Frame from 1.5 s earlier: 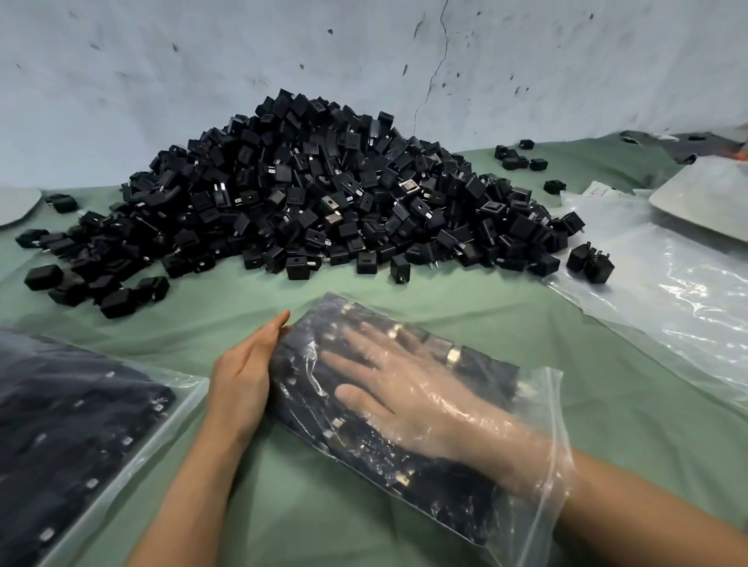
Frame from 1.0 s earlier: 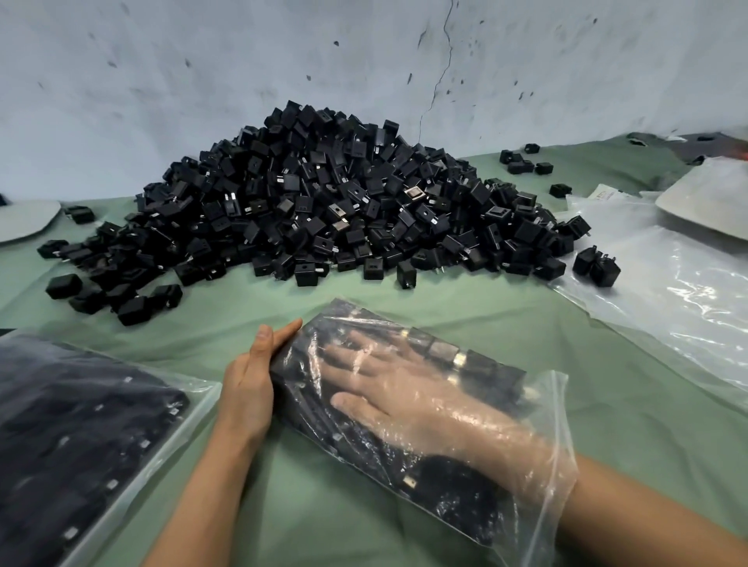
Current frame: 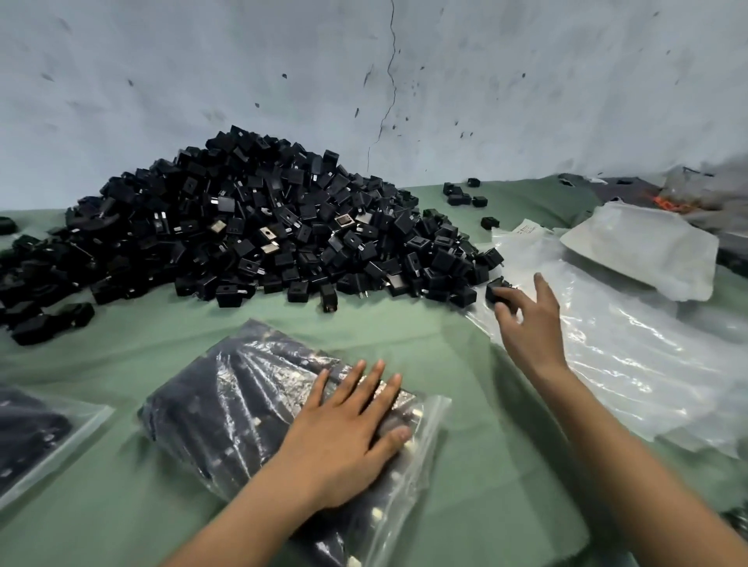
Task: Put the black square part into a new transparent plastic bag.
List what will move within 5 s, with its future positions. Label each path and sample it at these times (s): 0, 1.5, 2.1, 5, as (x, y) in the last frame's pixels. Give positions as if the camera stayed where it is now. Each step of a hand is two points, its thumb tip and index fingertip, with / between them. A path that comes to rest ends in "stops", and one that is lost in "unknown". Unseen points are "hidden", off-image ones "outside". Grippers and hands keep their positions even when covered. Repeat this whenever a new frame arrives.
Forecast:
clear zip bag of black chargers: (286, 433) (269, 443) (269, 443) (280, 429)
black square charger: (505, 298) (345, 368) (338, 363) hidden
left hand: (410, 426)/(404, 366) (379, 380)/(358, 323) (380, 380)/(337, 343) (154, 355)/(201, 341)
right hand: (499, 306)/(489, 293) (403, 371)/(399, 374) (367, 404)/(354, 363) (371, 420)/(368, 356)

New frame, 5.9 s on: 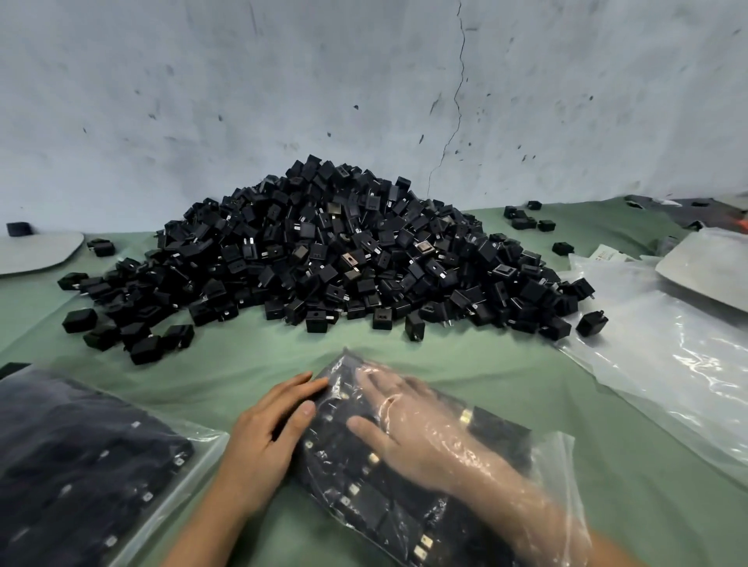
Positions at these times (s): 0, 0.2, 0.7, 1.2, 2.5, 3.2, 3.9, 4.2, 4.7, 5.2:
clear zip bag of black chargers: (421, 468) (428, 467) (440, 487) (422, 477) (416, 468) (416, 468) (416, 468) (416, 468) (416, 468) (418, 477)
black square charger: hidden hidden hidden hidden (399, 420) (387, 433) (399, 431) (407, 449) (630, 510) (512, 521)
black square charger: hidden hidden hidden hidden (394, 467) (364, 490) (327, 447) (312, 429) (286, 399) (255, 398)
black square charger: hidden hidden hidden hidden (391, 501) (364, 521) (362, 502) (368, 512) (278, 454) (251, 450)
left hand: (311, 401)/(329, 378) (324, 410)/(330, 371) (445, 336)/(434, 293) (460, 326)/(441, 300) (376, 366)/(445, 434) (356, 401)/(414, 450) (404, 451)/(401, 414) (401, 452)/(402, 432) (217, 397)/(295, 368) (191, 390)/(265, 369)
right hand: (347, 421)/(355, 363) (405, 433)/(395, 374) (523, 480)/(502, 441) (521, 483)/(509, 438) (386, 440)/(383, 382) (381, 471)/(367, 464) (426, 477)/(396, 455) (433, 501)/(393, 475) (657, 564)/(627, 539) outside/(488, 539)

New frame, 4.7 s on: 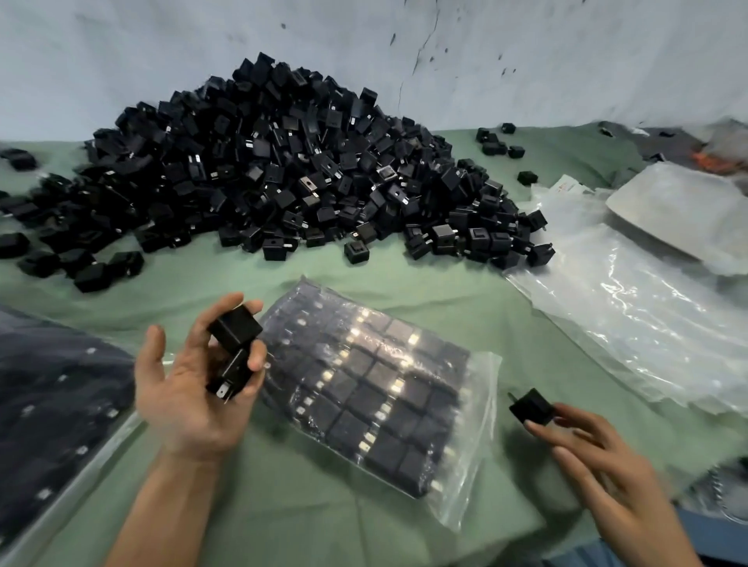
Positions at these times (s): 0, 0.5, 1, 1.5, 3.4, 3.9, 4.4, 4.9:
clear zip bag of black chargers: (372, 392) (363, 390) (367, 391) (370, 391) (356, 388) (368, 390) (363, 391) (360, 388)
black square charger: (532, 409) (437, 420) (412, 405) (394, 416) hidden hidden hidden hidden
black square charger: (235, 329) (204, 328) (199, 330) stops
black square charger: (230, 376) (204, 374) stops
left hand: (161, 329)/(244, 299) (134, 322)/(214, 300) (140, 320)/(211, 307) (146, 319)/(216, 309) (145, 319)/(216, 308) (144, 319)/(216, 308) (142, 319)/(216, 307) (137, 320)/(213, 308)
right hand: (544, 445)/(524, 429) (449, 463)/(418, 434) (455, 441)/(413, 409) (441, 428)/(407, 405) (319, 392)/(271, 372) (347, 420)/(313, 399) (346, 425)/(307, 401) (339, 405)/(307, 352)

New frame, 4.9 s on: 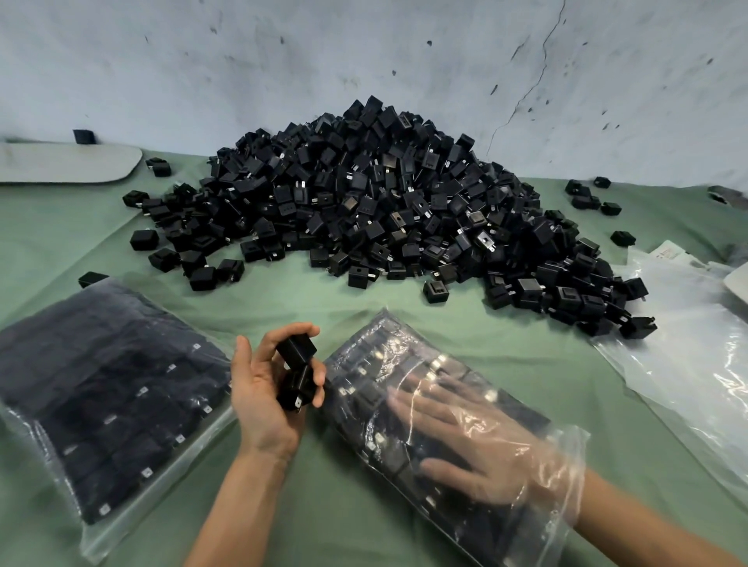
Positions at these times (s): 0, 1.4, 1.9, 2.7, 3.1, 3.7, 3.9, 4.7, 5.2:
black square charger: (296, 351) (288, 349) (295, 344) (506, 428) (549, 447) (626, 513) (600, 523) hidden hidden
black square charger: (297, 389) (289, 388) (293, 385) (487, 488) hidden hidden hidden (279, 364) (284, 360)
left hand: (249, 331)/(314, 332) (243, 331)/(305, 327) (286, 353)/(305, 320) (503, 422)/(527, 378) (547, 447)/(560, 429) outside/(566, 543) (591, 506)/(568, 469) (282, 360)/(267, 315) (280, 359)/(265, 310)
right hand: (416, 454)/(388, 389) (396, 433)/(348, 416) (398, 435)/(363, 402) (648, 519)/(597, 514) (560, 505)/(523, 466) outside/(601, 532) outside/(561, 566) (412, 436)/(382, 400) (416, 445)/(391, 398)

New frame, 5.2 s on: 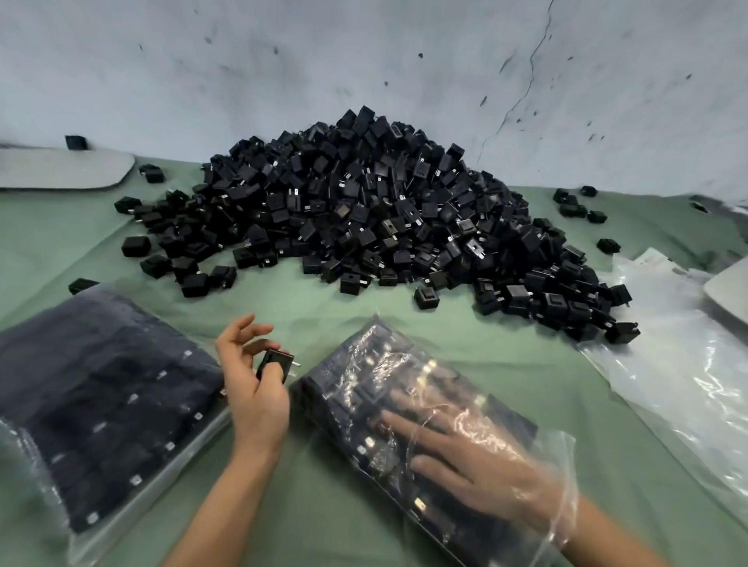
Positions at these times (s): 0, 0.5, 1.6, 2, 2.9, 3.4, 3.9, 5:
clear zip bag of black chargers: (427, 442) (431, 445) (446, 449) (446, 449) (426, 438) (449, 456) (439, 452) (440, 450)
black square charger: (276, 366) (277, 363) (558, 455) (576, 466) (520, 459) (496, 456) (466, 429) hidden
left hand: (272, 365)/(257, 316) (278, 367)/(293, 333) (535, 415)/(553, 440) (560, 430)/(573, 455) outside/(563, 528) (381, 348)/(380, 323) (322, 355)/(321, 328) (317, 356)/(326, 335)
right hand: (406, 450)/(382, 403) (423, 441)/(393, 403) (586, 483)/(527, 456) (606, 517)/(550, 481) (565, 533)/(535, 522) (510, 523)/(474, 463) (469, 464)/(443, 432) (420, 433)/(413, 374)

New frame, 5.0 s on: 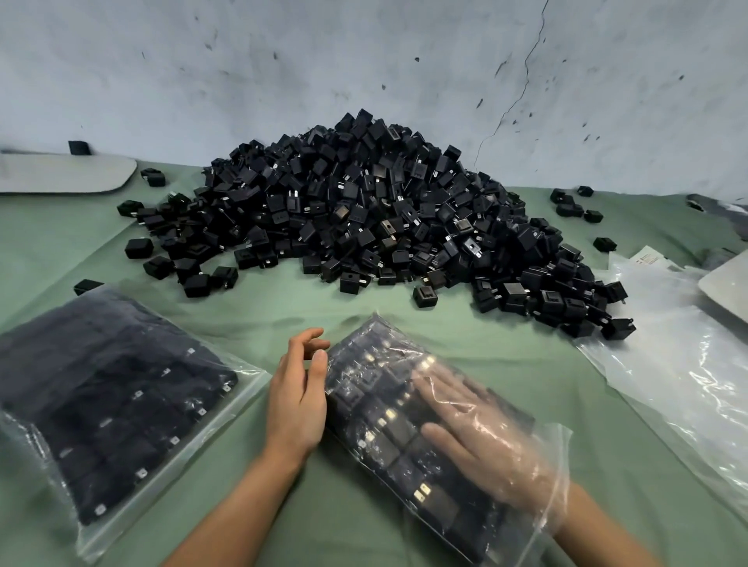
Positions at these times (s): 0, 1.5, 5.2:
clear zip bag of black chargers: (438, 442) (459, 448) (443, 456)
black square charger: (424, 297) (474, 311) hidden
left hand: (318, 351)/(326, 332) (493, 327)/(478, 316) (425, 335)/(414, 294)
right hand: (419, 425)/(411, 368) (611, 474)/(608, 516) (452, 431)/(440, 390)

